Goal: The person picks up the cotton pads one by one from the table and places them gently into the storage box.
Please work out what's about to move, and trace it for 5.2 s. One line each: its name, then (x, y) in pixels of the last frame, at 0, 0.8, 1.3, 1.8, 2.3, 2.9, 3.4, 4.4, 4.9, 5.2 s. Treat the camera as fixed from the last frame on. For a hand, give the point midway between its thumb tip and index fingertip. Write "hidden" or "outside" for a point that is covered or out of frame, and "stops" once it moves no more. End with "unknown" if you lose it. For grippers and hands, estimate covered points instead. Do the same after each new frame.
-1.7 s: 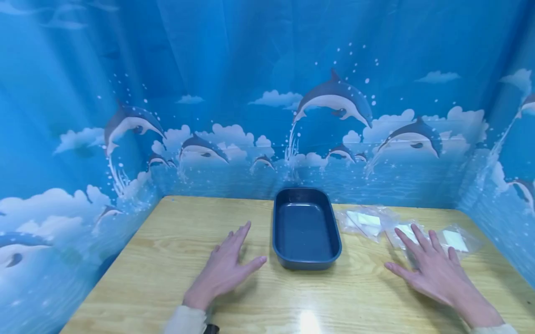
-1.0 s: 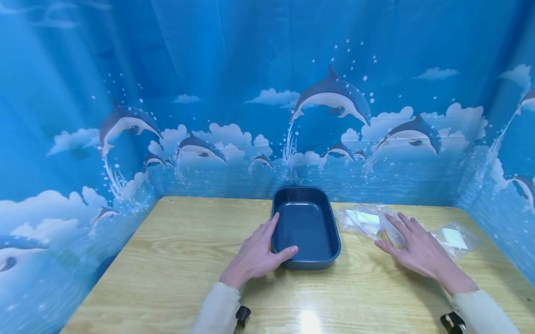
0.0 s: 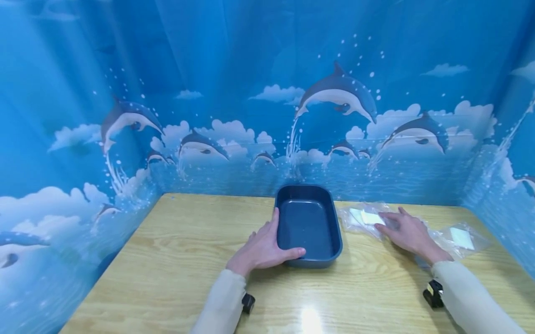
cotton pad in small clear bag: (372, 219) (382, 224) (380, 224) (366, 219) (344, 215) (321, 217) (304, 224) (304, 231) stops
right hand: (376, 219) (393, 224) (389, 224) (376, 220) (354, 217) (330, 218) (311, 222) (332, 213) (357, 209) (364, 211)

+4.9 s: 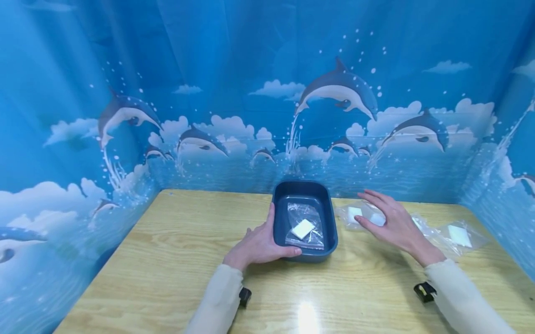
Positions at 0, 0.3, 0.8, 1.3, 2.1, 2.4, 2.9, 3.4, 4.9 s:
right hand: (357, 207) (364, 209) (363, 211) (348, 219) (356, 228) (358, 229) (355, 227) (357, 227) (361, 215)

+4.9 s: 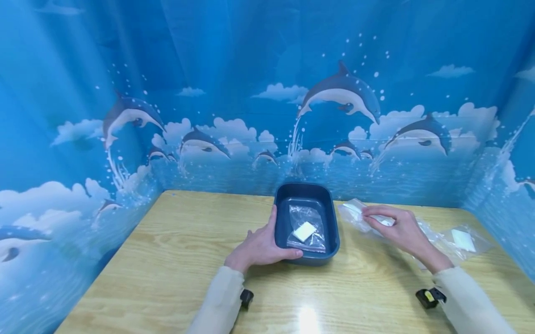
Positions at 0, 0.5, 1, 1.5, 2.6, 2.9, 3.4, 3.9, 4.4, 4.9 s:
cotton pad in small clear bag: (355, 214) (340, 211) (322, 211) (306, 217) (296, 220) (297, 220) (296, 225) stops
right hand: (363, 217) (351, 217) (332, 221) (314, 224) (304, 225) (304, 226) (305, 221) (318, 211) (335, 213) (356, 212)

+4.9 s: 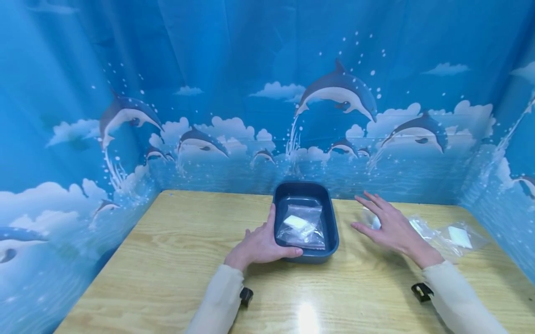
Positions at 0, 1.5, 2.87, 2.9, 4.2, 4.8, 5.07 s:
cotton pad in small clear bag: (374, 222) (377, 223) (374, 223) (374, 223) (351, 208) (334, 207) (323, 208)
right hand: (354, 210) (372, 222) (373, 223) (373, 223) (353, 213) (337, 211) (327, 213)

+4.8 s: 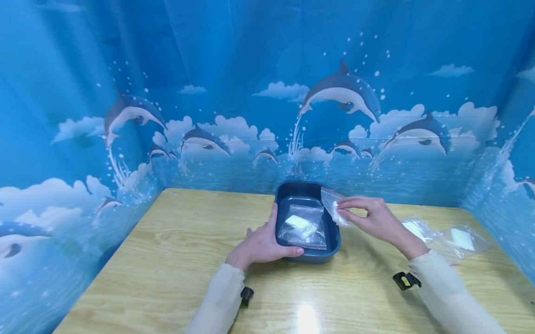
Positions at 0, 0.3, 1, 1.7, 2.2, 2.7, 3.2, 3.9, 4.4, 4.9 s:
cotton pad in small clear bag: (336, 207) (326, 208) (310, 222) (305, 232) (307, 230) stops
right hand: (339, 211) (329, 213) (309, 223) (300, 238) (306, 225) (317, 216) (339, 215) (373, 215) (399, 213) (410, 218)

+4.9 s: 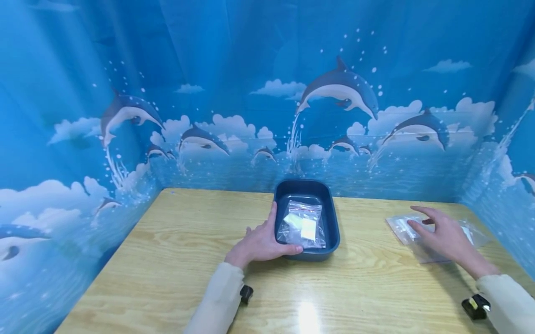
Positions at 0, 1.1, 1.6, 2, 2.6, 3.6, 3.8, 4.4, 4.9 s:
cotton pad in small clear bag: (406, 227) (402, 227) (400, 228) (396, 231) (395, 230) (387, 225) (381, 221) (357, 214) (338, 211)
right hand: (409, 215) (397, 231) (400, 231) (395, 233) (396, 233) (382, 220) (375, 218) (355, 215) (339, 216)

